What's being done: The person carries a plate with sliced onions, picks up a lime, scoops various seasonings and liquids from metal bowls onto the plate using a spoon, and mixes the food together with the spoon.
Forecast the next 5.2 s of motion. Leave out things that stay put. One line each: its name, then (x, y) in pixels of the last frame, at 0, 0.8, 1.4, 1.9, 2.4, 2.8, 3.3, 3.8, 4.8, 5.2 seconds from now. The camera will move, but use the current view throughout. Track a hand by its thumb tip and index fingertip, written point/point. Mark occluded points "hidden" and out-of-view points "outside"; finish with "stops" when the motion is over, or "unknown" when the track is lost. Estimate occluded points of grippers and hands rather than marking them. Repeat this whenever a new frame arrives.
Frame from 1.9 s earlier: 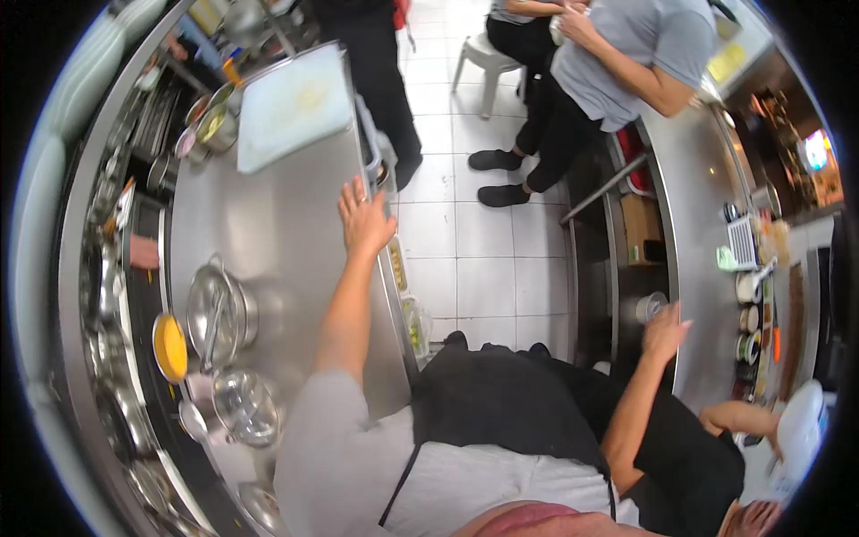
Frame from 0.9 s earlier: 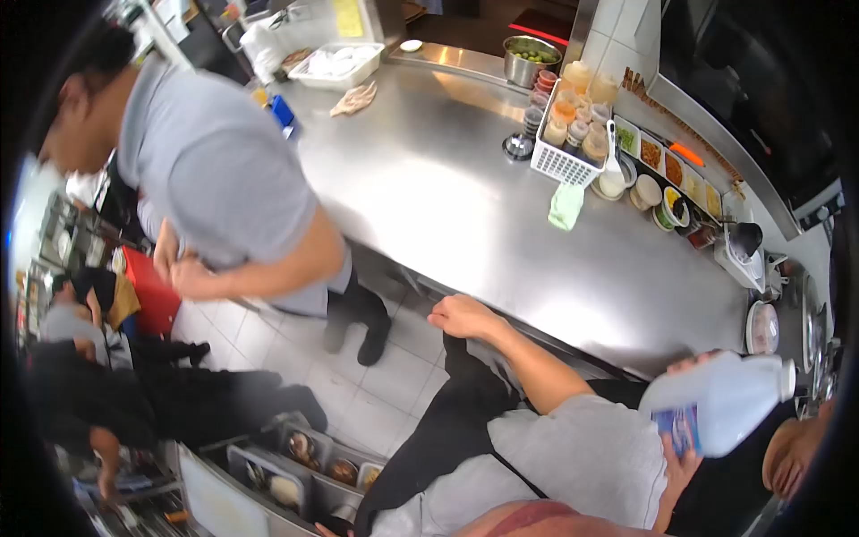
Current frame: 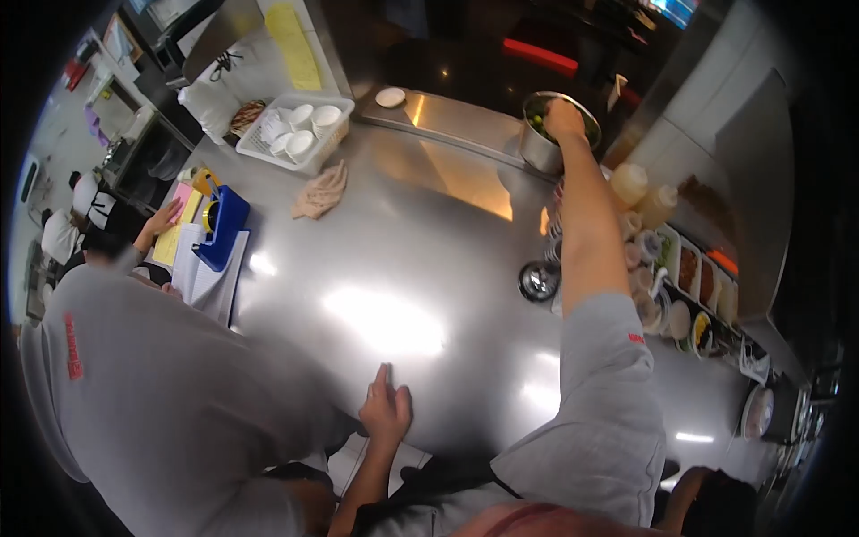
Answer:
small green lime: hidden hidden (547, 167) (486, 514) outside outside outside outside outside outside
left hand: (401, 389)/(384, 368) (397, 390)/(382, 368) (403, 398)/(391, 377) (410, 408)/(397, 384) (492, 492)/(503, 479) outside outside outside/(632, 530) (731, 493)/(738, 489) (727, 493)/(740, 481)
right hand: (549, 117)/(546, 108) (539, 122)/(543, 116) (566, 155)/(533, 170) (494, 515)/(485, 507) outside outside outside outside outside outside

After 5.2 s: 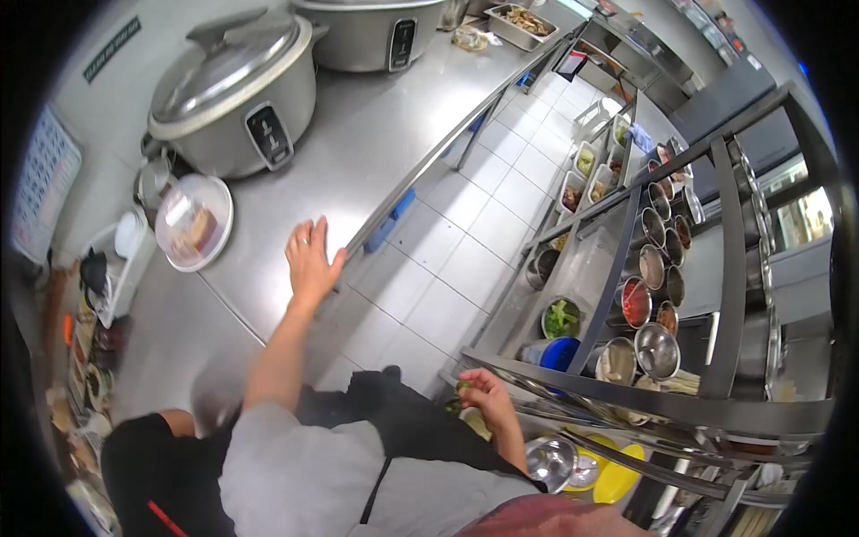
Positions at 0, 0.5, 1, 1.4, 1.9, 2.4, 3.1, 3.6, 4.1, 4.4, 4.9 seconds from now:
small green lime: (464, 389) (477, 260) (523, 171) (538, 121) (589, 88) (637, 71) (689, 154) (687, 166) (684, 145) (682, 134) (678, 118)
left hand: (341, 252)/(321, 220) (347, 257)/(332, 218) (372, 224)/(356, 189) (509, 80)/(510, 65) (572, 18)/(575, 11) (610, 26)/(613, 22) (606, 64)/(608, 66) (582, 66)/(580, 69) (591, 73)/(587, 74) (585, 65)/(583, 66) (589, 57)/(587, 59)
right hand: (462, 392)/(462, 378) (481, 251)/(477, 263) (524, 173)/(520, 166) (542, 122)/(537, 118) (590, 88)/(588, 88) (639, 72)/(637, 70) (686, 152)/(690, 156) (687, 165)/(689, 168) (691, 162)/(690, 167) (689, 174)/(688, 177) (677, 115)/(675, 120)

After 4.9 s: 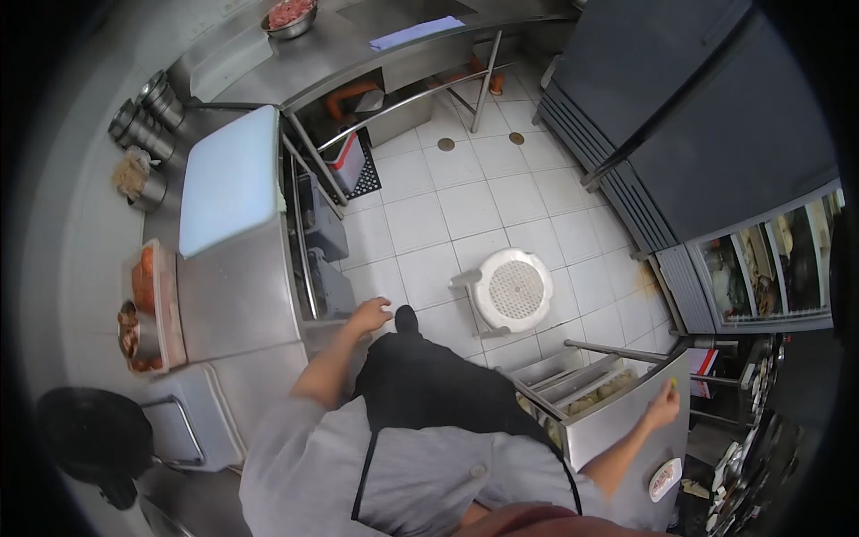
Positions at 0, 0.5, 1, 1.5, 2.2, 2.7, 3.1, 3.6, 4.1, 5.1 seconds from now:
small green lime: (672, 384) (604, 242) hidden hidden hidden hidden hidden hidden hidden hidden
white square plate of sliced onions: (664, 479) (664, 479) (664, 479) (664, 479) (664, 479) (664, 479) (664, 479) (700, 449) (756, 360) (771, 342)
left hand: (390, 316)/(388, 303) (385, 253)/(383, 245) (379, 209)/(373, 205) (383, 215)/(380, 220) (567, 126)/(568, 130) (690, 237)/(695, 250) (671, 237)/(665, 237) (682, 274)/(680, 271) (763, 349)/(755, 359) (774, 327)/(769, 332)
right hand: (670, 381)/(666, 394) (601, 239)/(597, 251) (396, 158)/(400, 157) (555, 159)/(554, 172) (581, 245)/(577, 253) (686, 234)/(679, 229) (682, 438)/(675, 439) (695, 445)/(690, 452) (747, 372)/(746, 377) (767, 401)/(768, 400)

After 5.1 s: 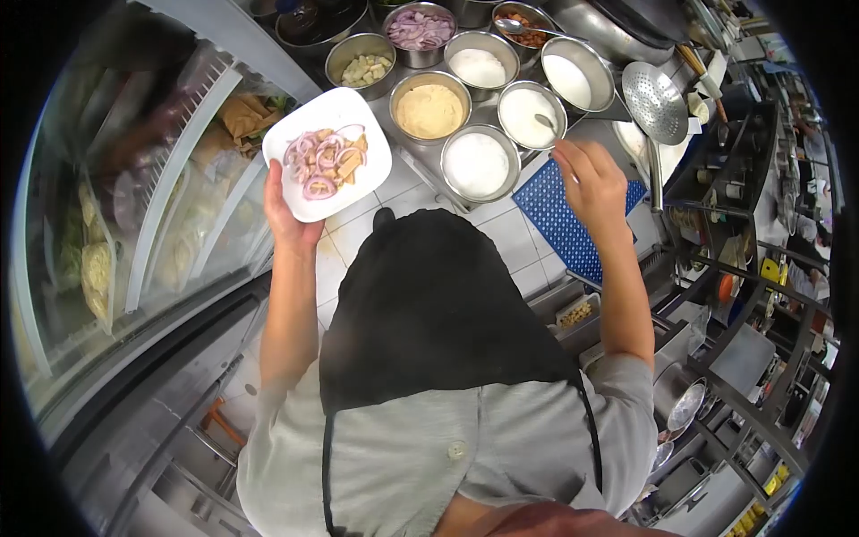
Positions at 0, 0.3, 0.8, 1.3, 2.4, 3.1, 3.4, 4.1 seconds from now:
white square plate of sliced onions: (326, 154) (328, 149) (336, 156) (343, 150) (345, 154) (318, 171) (309, 176) (314, 184)
metal seasoning spoon: (552, 130) (573, 142) (504, 160) (536, 150) (553, 138) hidden hidden hidden
left hand: (271, 163)/(301, 139) (274, 151)/(304, 131) (283, 152)/(314, 135) (295, 143)/(330, 131) (299, 146)/(335, 137) (268, 173)/(302, 154) (256, 193)/(286, 167) (260, 195)/(291, 174)
right hand: (560, 154)/(559, 147) (586, 154)/(585, 148) (521, 157)/(518, 158) (576, 150)/(566, 150) (559, 141)/(562, 141) outside outside outside

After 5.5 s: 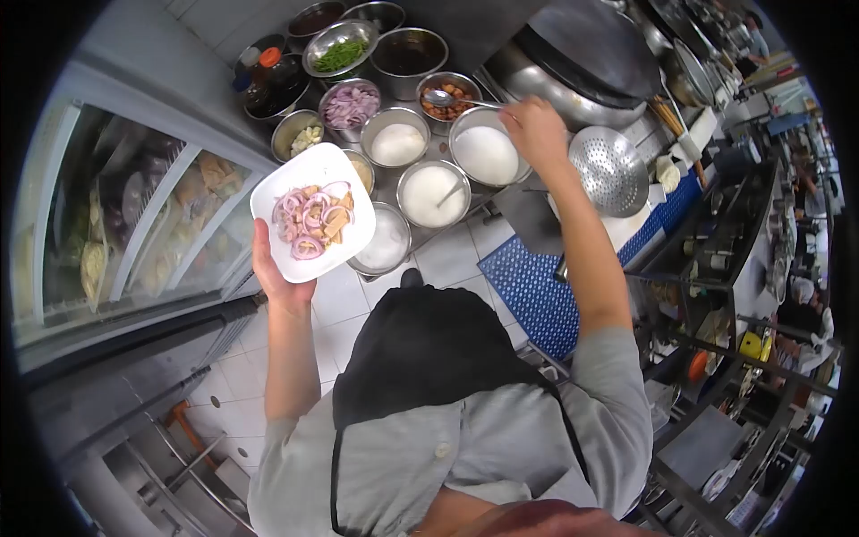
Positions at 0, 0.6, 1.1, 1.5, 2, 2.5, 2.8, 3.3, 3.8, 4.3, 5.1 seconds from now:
white square plate of sliced onions: (313, 212) (278, 230) (290, 186) (297, 169) (306, 150) (336, 113) (339, 121) (331, 127) (343, 129) (368, 143) (371, 164)
long metal spoon: (463, 102) (459, 84) (388, 27) (384, 29) (399, 14) (402, 63) (385, 103) (384, 93) (397, 98) (434, 108) (420, 150)
left hand: (254, 226)/(282, 197) (232, 247)/(256, 218) (239, 207)/(263, 180) unknown
right hand: (510, 120)/(510, 117) (467, 83)/(471, 80) (395, 15)/(398, 12) (385, 21)/(390, 14) (409, 8)/(406, 5) (411, 54)/(407, 48) (387, 100)/(377, 94) (388, 105)/(377, 99) (404, 115)/(395, 108) (445, 132)/(435, 121) (432, 165)/(422, 159)

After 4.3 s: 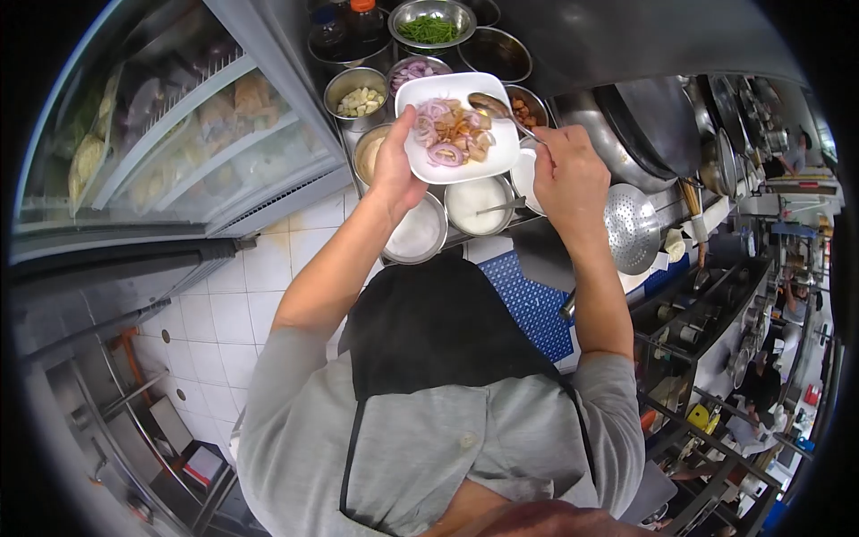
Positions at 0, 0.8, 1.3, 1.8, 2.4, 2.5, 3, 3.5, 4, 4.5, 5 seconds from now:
white square plate of sliced onions: (456, 128) (456, 150) (453, 141) (450, 139) (451, 141) (448, 138) (452, 132) (459, 134) (457, 138) (461, 143) (452, 138)
long metal spoon: (509, 117) (479, 157) (479, 170) (516, 134) (467, 157) (471, 155) (505, 148) (486, 147) (483, 139) (496, 153) (500, 180)
left hand: (411, 106)/(441, 107) (390, 116)/(445, 115) (386, 111)/(442, 103) (387, 120)/(437, 104) (392, 120)/(444, 108) (392, 118)/(444, 104) (386, 115)/(442, 100) (396, 110)/(455, 103) (394, 112)/(453, 105) (398, 114)/(457, 112) (385, 111)/(454, 108)
right hand: (544, 150)/(539, 136) (524, 176)/(515, 165) (511, 182)/(507, 172) (543, 169)/(541, 166) (507, 177)/(499, 167) (517, 177)/(508, 167) (532, 176)/(532, 172) (514, 184)/(511, 176) (527, 162)/(523, 153) (512, 176)/(509, 168) (536, 189)/(529, 180)

